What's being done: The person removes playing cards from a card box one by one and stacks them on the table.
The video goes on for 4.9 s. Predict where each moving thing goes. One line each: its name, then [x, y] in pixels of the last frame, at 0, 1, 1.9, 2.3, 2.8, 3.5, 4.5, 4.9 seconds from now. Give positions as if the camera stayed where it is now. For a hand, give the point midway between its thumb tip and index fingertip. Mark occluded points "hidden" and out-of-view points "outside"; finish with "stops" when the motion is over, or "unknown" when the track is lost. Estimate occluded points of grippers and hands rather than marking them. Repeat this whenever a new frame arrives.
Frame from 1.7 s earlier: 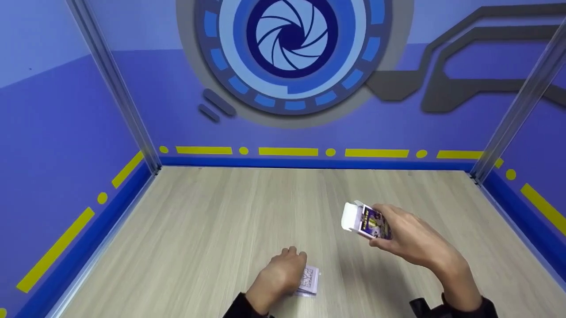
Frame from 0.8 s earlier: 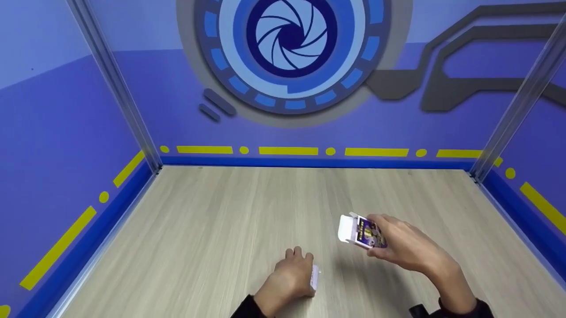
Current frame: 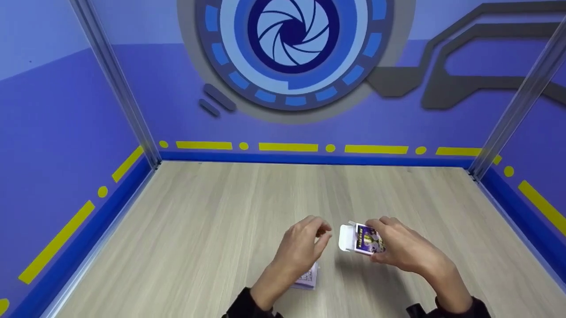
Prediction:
purple card box: [367, 239] [352, 253] [352, 252] [363, 244] [361, 242] [363, 240] [377, 230] [377, 230]
pink-backed playing card: hidden hidden [335, 249] [331, 240] [326, 239] [319, 239] [302, 267] [305, 272]
left hand: [333, 236] [338, 251] [335, 243] [329, 231] [331, 241] [322, 243] [298, 271] [298, 276]
right hand: [370, 245] [355, 260] [356, 257] [362, 249] [362, 248] [364, 246] [379, 237] [379, 237]

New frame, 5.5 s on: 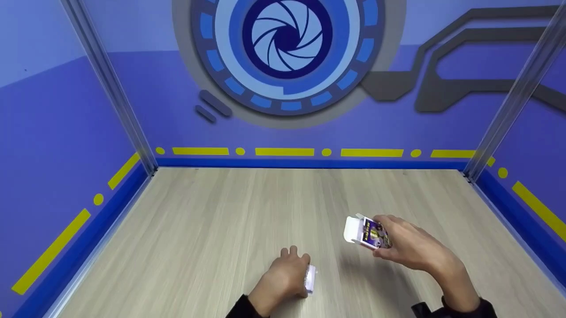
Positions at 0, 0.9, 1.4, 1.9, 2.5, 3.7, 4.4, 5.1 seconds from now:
purple card box: [372, 233] [356, 242] [348, 246] [343, 251] [345, 249] [358, 238] [374, 227] [373, 228]
pink-backed playing card: hidden hidden hidden hidden [326, 245] [321, 238] [298, 252] [302, 273]
left hand: [308, 283] [327, 239] [331, 244] [329, 248] [327, 241] [322, 242] [300, 257] [299, 278]
right hand: [374, 240] [359, 248] [349, 252] [344, 255] [345, 252] [360, 242] [375, 232] [374, 234]

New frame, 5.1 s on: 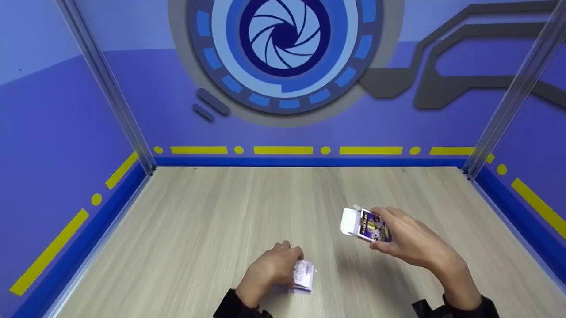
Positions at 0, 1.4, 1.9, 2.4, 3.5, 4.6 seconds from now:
purple card box: [371, 226] [365, 227] [347, 236] [341, 240] [348, 235] [356, 228]
pink-backed playing card: hidden hidden hidden hidden [320, 232] [307, 233]
left hand: [298, 276] [310, 244] [325, 230] [326, 236] [317, 224] [311, 237]
right hand: [373, 232] [365, 232] [347, 240] [340, 245] [345, 240] [357, 233]

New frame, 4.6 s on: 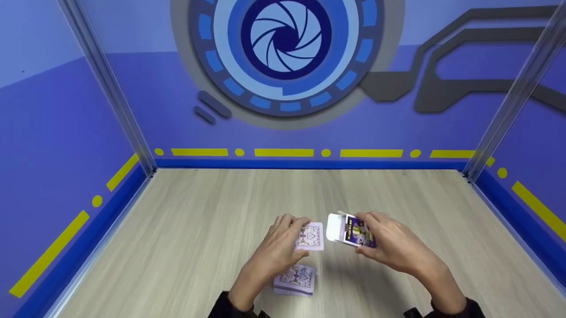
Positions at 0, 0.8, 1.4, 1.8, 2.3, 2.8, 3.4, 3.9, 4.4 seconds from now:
purple card box: [357, 231] [371, 224] [371, 224] [371, 224] [369, 224] [366, 226] [353, 232] [342, 242] [337, 247]
pink-backed playing card: [308, 236] [301, 271] [303, 277] [305, 278] [308, 280] [298, 279] stops
left hand: [312, 240] [300, 276] [299, 278] [299, 284] [307, 286] [307, 251] [322, 232] [321, 237] [321, 245]
right hand: [358, 236] [371, 229] [371, 229] [370, 230] [370, 230] [367, 232] [354, 238] [341, 247] [336, 251]

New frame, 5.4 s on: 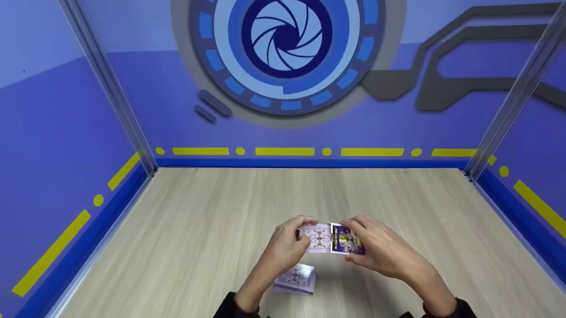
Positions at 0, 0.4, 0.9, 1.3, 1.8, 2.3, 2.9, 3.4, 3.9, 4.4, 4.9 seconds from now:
purple card box: [347, 239] [346, 240] [353, 235] [365, 226] [370, 222] [369, 223] [368, 224] [368, 225] [367, 226] [355, 232] [343, 239]
pink-backed playing card: [317, 238] [317, 240] [313, 235] [303, 242] [303, 266] [303, 276] [308, 278] [310, 279] [301, 278] stops
left hand: [314, 235] [322, 245] [315, 238] [303, 245] [298, 268] [297, 272] [300, 280] [305, 284] [313, 254] [325, 232] [325, 237]
right hand: [344, 244] [346, 245] [351, 239] [365, 230] [370, 228] [369, 229] [368, 230] [368, 231] [367, 230] [355, 235] [343, 243]

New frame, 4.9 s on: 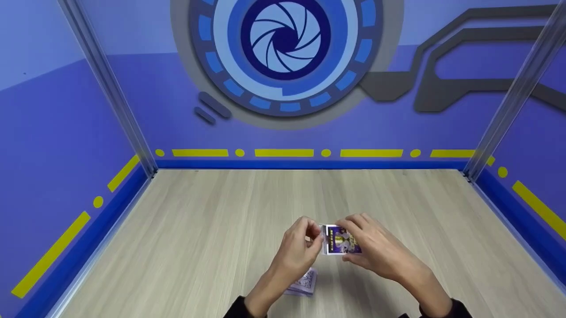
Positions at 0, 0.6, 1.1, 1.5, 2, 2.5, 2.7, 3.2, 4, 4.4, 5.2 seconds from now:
purple card box: [342, 239] [338, 243] [341, 242] [346, 236] [350, 233] [354, 229] [360, 225] [368, 218] [368, 219] stops
pink-backed playing card: hidden hidden [319, 241] [318, 235] [316, 236] [310, 236] [302, 239] [294, 252] [304, 276] [306, 279] [308, 279]
left hand: [324, 238] [322, 241] [320, 238] [315, 228] [320, 239] [313, 238] [305, 241] [297, 255] [302, 275] [302, 278] [303, 285]
right hand: [341, 244] [337, 247] [340, 245] [344, 239] [349, 236] [354, 233] [360, 228] [368, 223] [368, 224] stops

